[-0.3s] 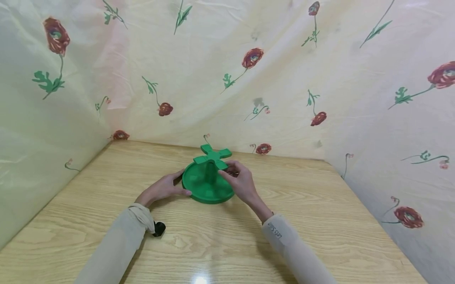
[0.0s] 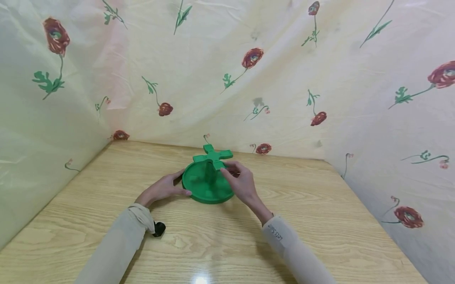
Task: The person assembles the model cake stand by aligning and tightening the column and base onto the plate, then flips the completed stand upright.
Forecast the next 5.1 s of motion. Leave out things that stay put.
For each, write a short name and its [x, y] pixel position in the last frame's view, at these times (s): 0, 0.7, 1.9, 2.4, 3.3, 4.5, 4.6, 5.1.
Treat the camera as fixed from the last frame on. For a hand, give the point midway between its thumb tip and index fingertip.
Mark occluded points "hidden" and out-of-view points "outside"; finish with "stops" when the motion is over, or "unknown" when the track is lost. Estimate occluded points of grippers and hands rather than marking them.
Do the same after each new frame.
right hand: [230, 167] [237, 153] [236, 163] [233, 167] [239, 154] [236, 163] [235, 164] [233, 167]

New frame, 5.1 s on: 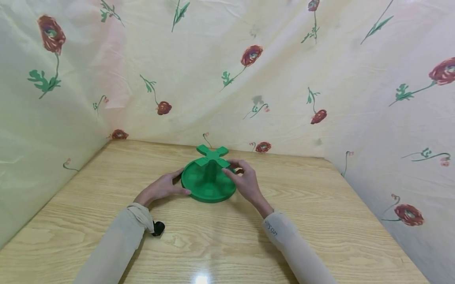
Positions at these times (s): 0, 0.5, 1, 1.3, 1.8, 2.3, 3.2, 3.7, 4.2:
right hand: [232, 166] [231, 168] [238, 162] [239, 157] [234, 154] [236, 156] [234, 164] [233, 166] [231, 168]

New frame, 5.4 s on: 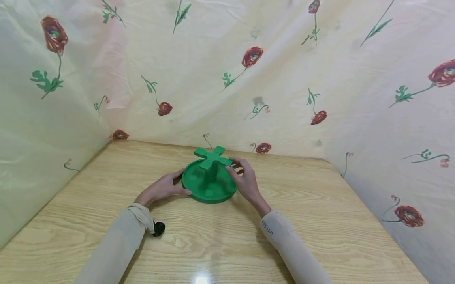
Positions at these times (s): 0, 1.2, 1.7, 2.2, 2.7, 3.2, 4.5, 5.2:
green round plate: [210, 183] [210, 183] [210, 183] [210, 183] [210, 183] [210, 181] [221, 159] [225, 165]
green cross-shaped base with column: [213, 156] [212, 156] [213, 157] [212, 156] [212, 156] [213, 156] [223, 136] hidden
right hand: [236, 163] [234, 166] [234, 166] [245, 171] [241, 182] [240, 183] [254, 155] [257, 152]

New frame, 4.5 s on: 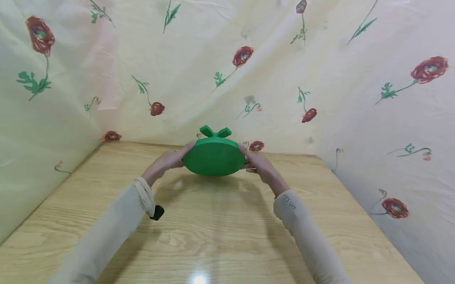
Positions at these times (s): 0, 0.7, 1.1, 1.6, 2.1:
green round plate: [214, 158] [218, 164] [218, 169] [219, 170] hidden
right hand: [246, 153] [249, 150] [251, 159] [251, 162] unknown

